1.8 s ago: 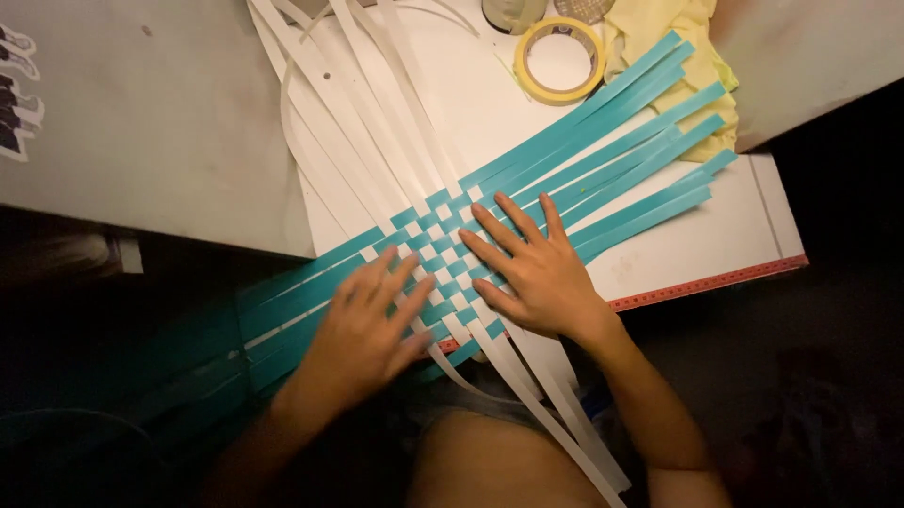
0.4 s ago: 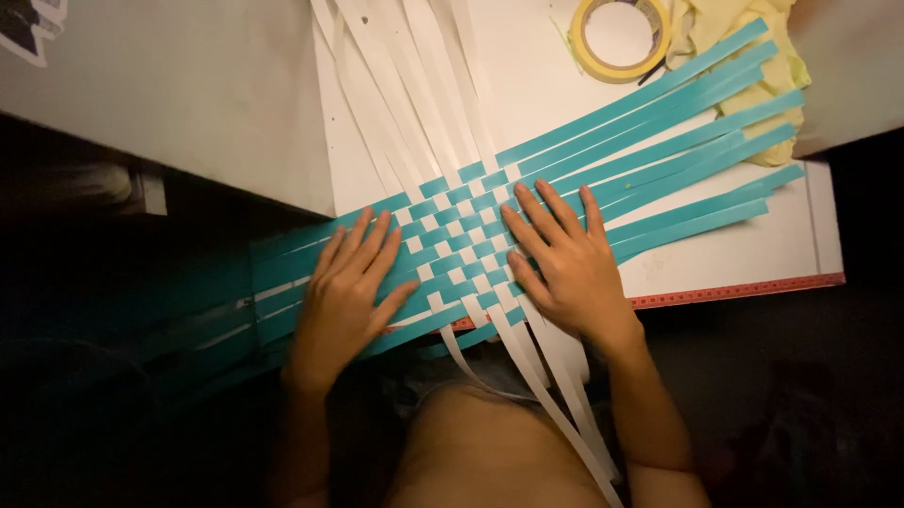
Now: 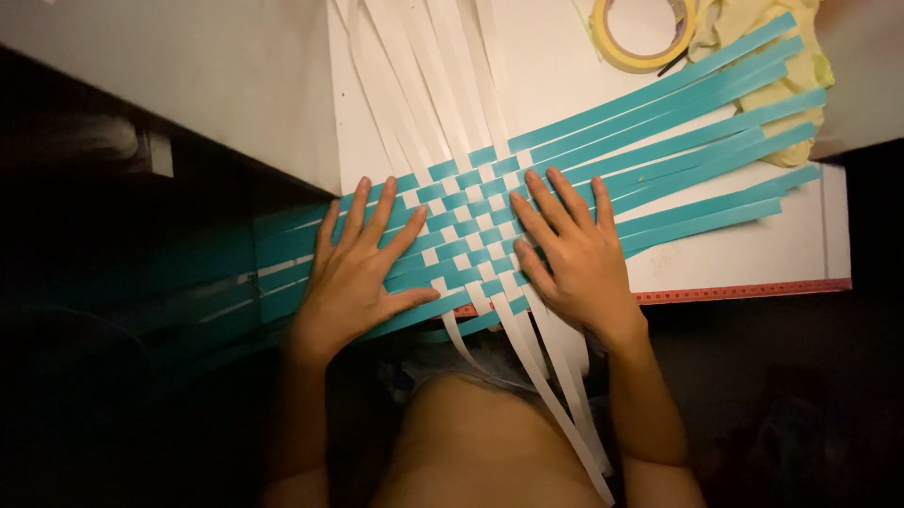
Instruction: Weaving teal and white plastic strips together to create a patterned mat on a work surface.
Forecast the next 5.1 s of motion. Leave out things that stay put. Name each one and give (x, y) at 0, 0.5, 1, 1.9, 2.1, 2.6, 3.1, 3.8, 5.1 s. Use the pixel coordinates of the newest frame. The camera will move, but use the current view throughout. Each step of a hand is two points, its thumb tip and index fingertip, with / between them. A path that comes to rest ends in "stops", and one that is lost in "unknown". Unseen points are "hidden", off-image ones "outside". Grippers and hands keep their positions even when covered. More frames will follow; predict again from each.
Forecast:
left hand: (440, 298)/(425, 211) (465, 288)/(442, 203) (466, 288)/(412, 207) (473, 282)/(434, 205) (463, 273)/(425, 220) (460, 287)/(430, 232) (472, 281)/(441, 223) stops
right hand: (514, 241)/(508, 197) (513, 243)/(506, 197) (513, 244)/(507, 198) (520, 244)/(512, 202) (532, 240)/(527, 205) (516, 255)/(511, 218) (519, 253)/(506, 219) (532, 258)/(523, 237) (504, 236)/(501, 223)

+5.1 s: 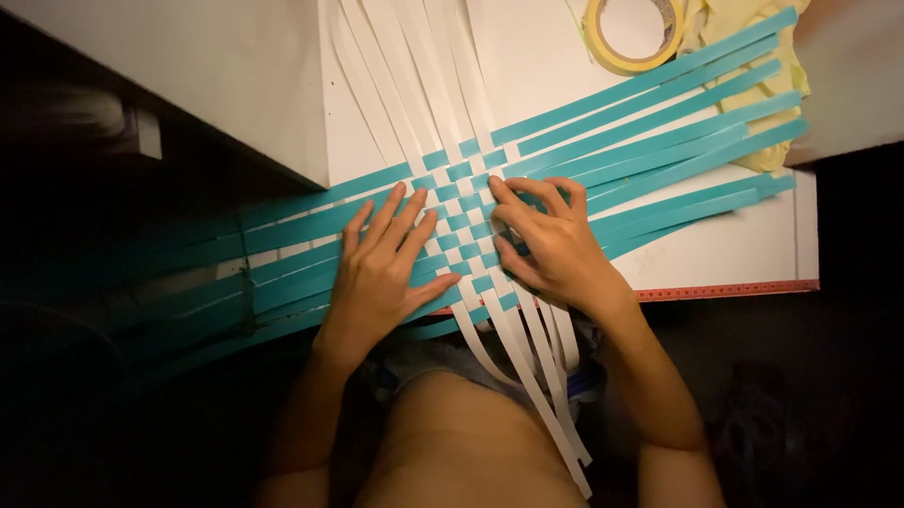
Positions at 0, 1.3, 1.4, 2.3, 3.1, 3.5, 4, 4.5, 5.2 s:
left hand: (463, 277)/(436, 215) (466, 271)/(423, 199) (466, 271)/(422, 201) (466, 271)/(425, 199) (466, 269)/(438, 201) stops
right hand: (496, 234)/(493, 220) (482, 224)/(472, 175) (479, 225)/(472, 173) (477, 227)/(458, 175) (475, 227)/(458, 180) (478, 225)/(457, 182) (478, 223)/(457, 182) (478, 223)/(459, 183) (483, 224)/(464, 189)

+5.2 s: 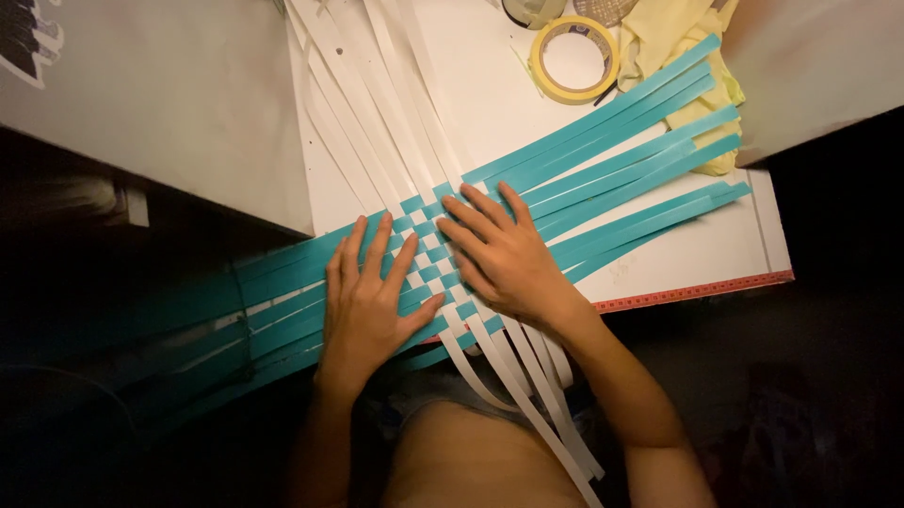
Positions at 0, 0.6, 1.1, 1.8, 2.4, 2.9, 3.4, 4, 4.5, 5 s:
light blue vape device with cord: hidden hidden hidden hidden hidden (574, 376) (619, 361) (622, 497) (637, 492) (633, 500)
left hand: (444, 297)/(415, 239) (441, 295)/(411, 241) (429, 287)/(406, 250) (250, 250)/(251, 282) (340, 267)/(355, 260) (554, 401)/(581, 368) (504, 318)/(516, 299) (426, 255)/(414, 216) stops
right hand: (456, 253)/(435, 223) (646, 297)/(637, 275) (648, 303)/(636, 276) (645, 305)/(634, 278) (644, 292)/(630, 272) (612, 402)/(560, 329) (619, 385)/(649, 364) (665, 506)/(621, 451) (629, 482)/(648, 495) (643, 452)/outside

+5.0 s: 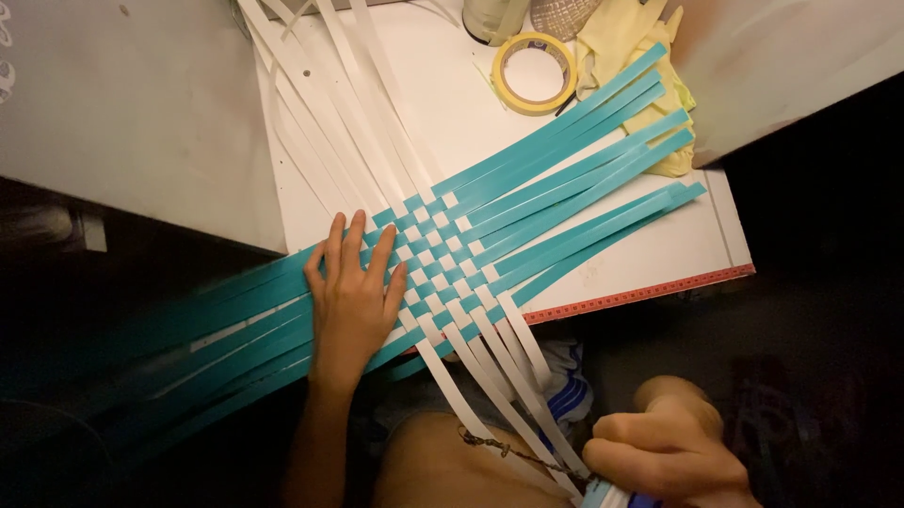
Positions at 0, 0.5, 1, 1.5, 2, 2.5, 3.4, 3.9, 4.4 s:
light blue vape device with cord: (607, 495) (603, 492) (599, 491) (597, 489) (595, 489) (596, 490) (874, 401) (675, 229) (634, 243)
right hand: (615, 447)/(683, 506) (605, 452)/(680, 504) (603, 446)/(678, 507) (599, 453)/(674, 505) (601, 445)/(673, 506) (606, 431)/outside (868, 407)/(901, 357) (715, 228)/(705, 211) (632, 231)/(632, 232)

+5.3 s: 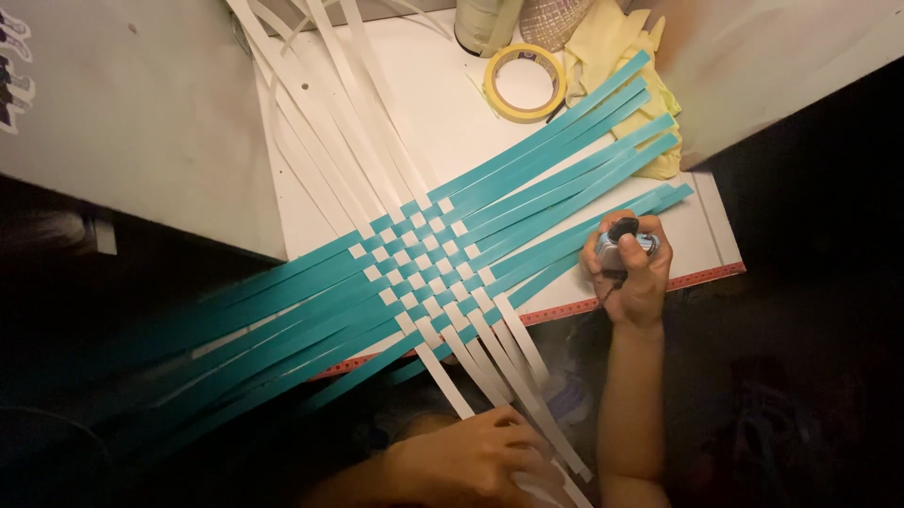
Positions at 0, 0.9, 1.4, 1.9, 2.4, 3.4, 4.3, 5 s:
left hand: outside/(555, 502) (536, 463)/(545, 461) (545, 448)/(556, 448) (552, 419)/(551, 423) (546, 448)/(562, 439) (403, 276)/(376, 238) stops

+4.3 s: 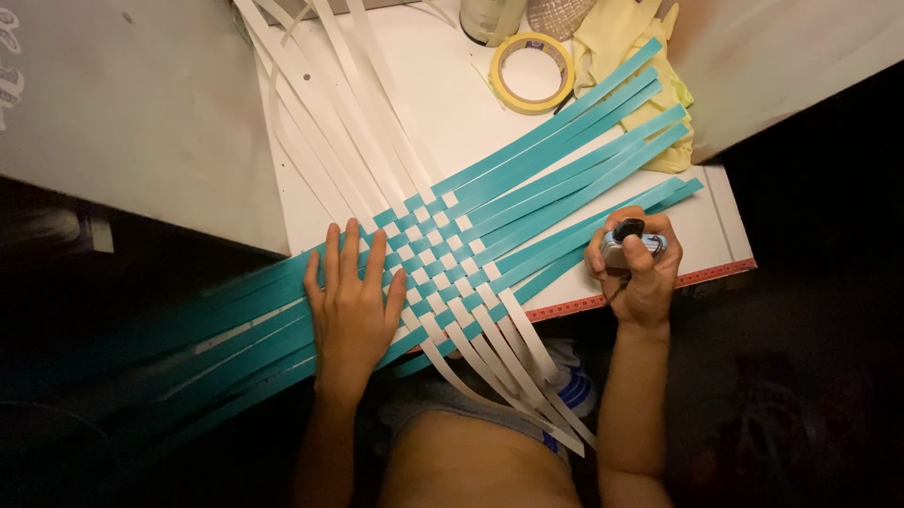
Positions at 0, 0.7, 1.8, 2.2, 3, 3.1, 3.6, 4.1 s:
light blue vape device with cord: (634, 244) (633, 243) (633, 243) (631, 242) (631, 249) (631, 250) (630, 250) (624, 266)
right hand: (628, 233)/(628, 229) (627, 234)/(626, 230) (628, 233)/(626, 230) (626, 234)/(623, 230) (624, 242)/(622, 236) (624, 245)/(622, 239) (622, 245)/(621, 240) (598, 255)/(605, 251)

